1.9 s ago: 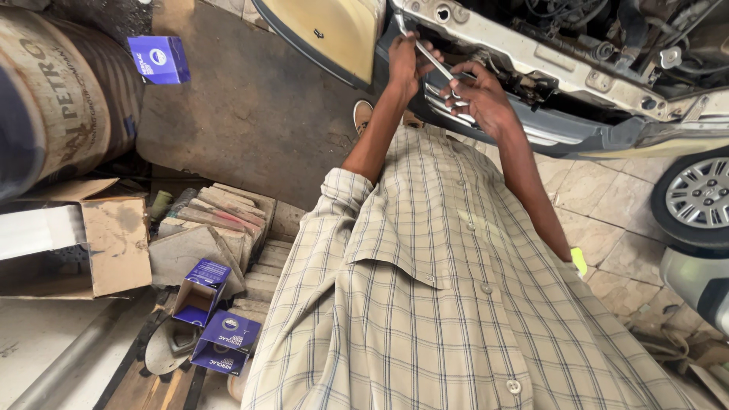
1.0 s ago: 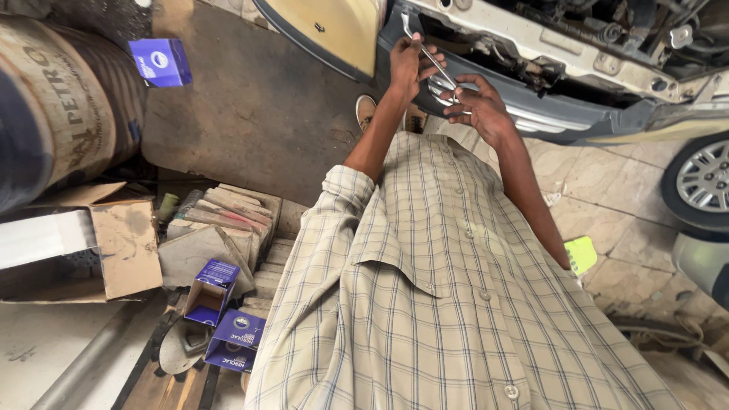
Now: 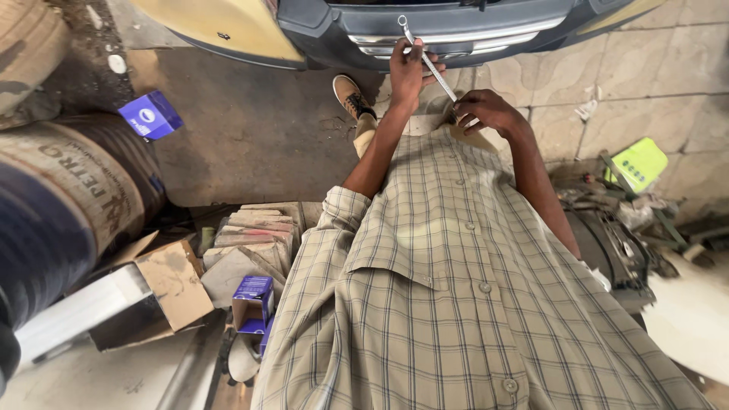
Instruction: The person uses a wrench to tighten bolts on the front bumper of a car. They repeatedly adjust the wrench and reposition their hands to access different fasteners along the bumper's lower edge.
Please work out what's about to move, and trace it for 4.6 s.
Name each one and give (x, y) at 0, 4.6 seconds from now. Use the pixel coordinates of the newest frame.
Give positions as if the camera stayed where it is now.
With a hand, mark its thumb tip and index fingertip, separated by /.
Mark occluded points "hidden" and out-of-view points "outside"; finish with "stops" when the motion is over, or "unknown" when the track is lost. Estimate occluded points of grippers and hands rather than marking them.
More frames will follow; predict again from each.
silver offset ring wrench: (433, 69) (588, 32)
right hand: (459, 106)/(456, 108) (593, 41)/(586, 54)

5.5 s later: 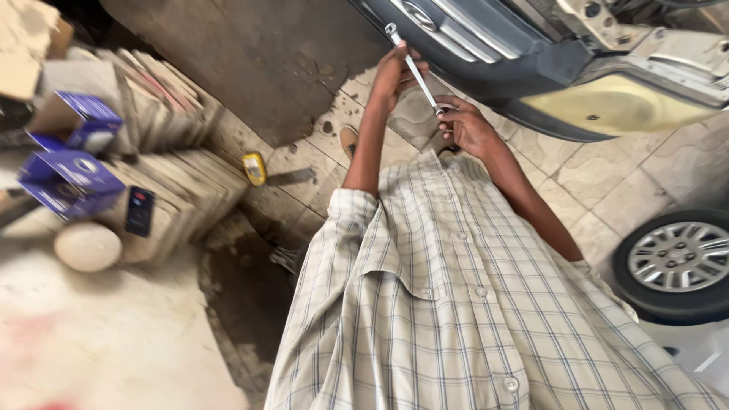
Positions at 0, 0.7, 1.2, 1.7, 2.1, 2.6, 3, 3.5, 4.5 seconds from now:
silver offset ring wrench: (417, 73) (364, 94) (376, 75) (380, 90) (381, 86) (392, 77) (378, 68) (375, 74) (360, 76)
left hand: (398, 43)/(415, 56) (311, 66)/(354, 75) (330, 50)/(347, 60) (347, 59)/(353, 72) (344, 59)/(360, 58) (363, 52)/(382, 47) (355, 40)/(361, 17) (354, 37)/(364, 29) (338, 35)/(346, 27)
right hand: (441, 118)/(435, 102) (410, 105)/(408, 96) (420, 97)/(415, 89) (415, 113)/(409, 107) (417, 110)/(410, 104) (415, 104)/(409, 97) (407, 107)/(400, 102) (400, 116)/(392, 112) (384, 119)/(381, 117)

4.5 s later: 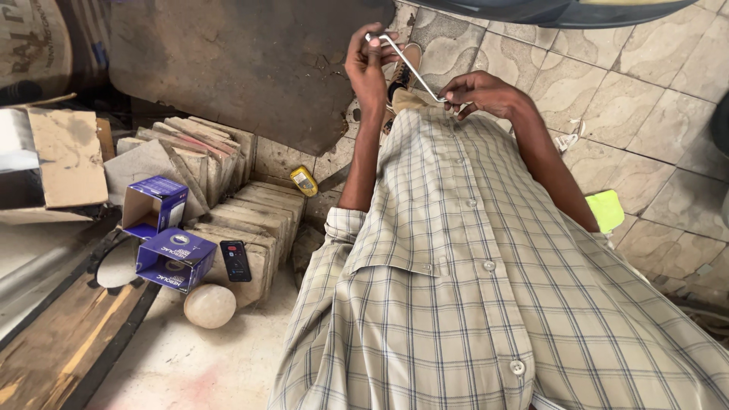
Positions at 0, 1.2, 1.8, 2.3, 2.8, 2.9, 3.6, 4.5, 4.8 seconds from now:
silver offset ring wrench: (409, 66) (403, 71) (412, 82) (440, 88) (501, 67) (519, 68) (540, 43) outside outside
left hand: (374, 36)/(379, 23) (364, 46)/(364, 41) (382, 55)/(376, 56) (404, 62)/(398, 68) (479, 26)/(472, 29) (497, 20)/(493, 18) (505, 18)/(500, 1) outside outside
right hand: (448, 97)/(441, 96) (447, 90)/(440, 95) (446, 111)/(444, 112) (471, 108)/(469, 116) (529, 98)/(522, 104) (544, 99)/(536, 102) (575, 57)/(564, 47) outside outside

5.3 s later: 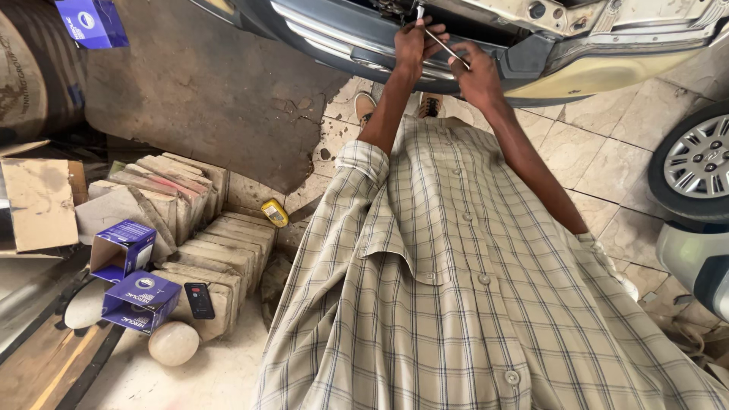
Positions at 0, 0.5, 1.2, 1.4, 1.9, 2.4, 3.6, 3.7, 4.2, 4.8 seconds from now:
left hand: (422, 5)/(432, 4) (421, 9)/(433, 6) (412, 10)/(434, 10) (413, 10)/(429, 12) (416, 4)/(426, 13) outside outside/(420, 4) outside/(419, 6) (406, 2)/(411, 11) outside/(418, 7)
right hand: (452, 60)/(453, 48) (458, 46)/(456, 39) (458, 47)/(455, 39) (460, 47)/(455, 39) (460, 48)/(454, 41) (455, 37)/(452, 32) (460, 46)/(450, 56) (459, 48)/(450, 56) (455, 54)/(449, 53) (463, 40)/(458, 31)

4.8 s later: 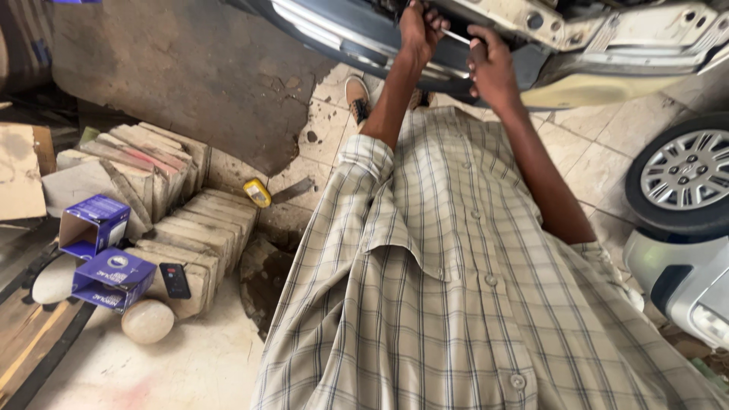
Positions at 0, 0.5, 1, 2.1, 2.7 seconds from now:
left hand: outside outside/(422, 10) outside/(420, 1) (427, 2)/(440, 15) outside/(429, 11)
right hand: (472, 40)/(468, 29) (469, 46)/(476, 62) (469, 47)/(473, 72) (471, 38)/(464, 62) (468, 35)/(462, 58)

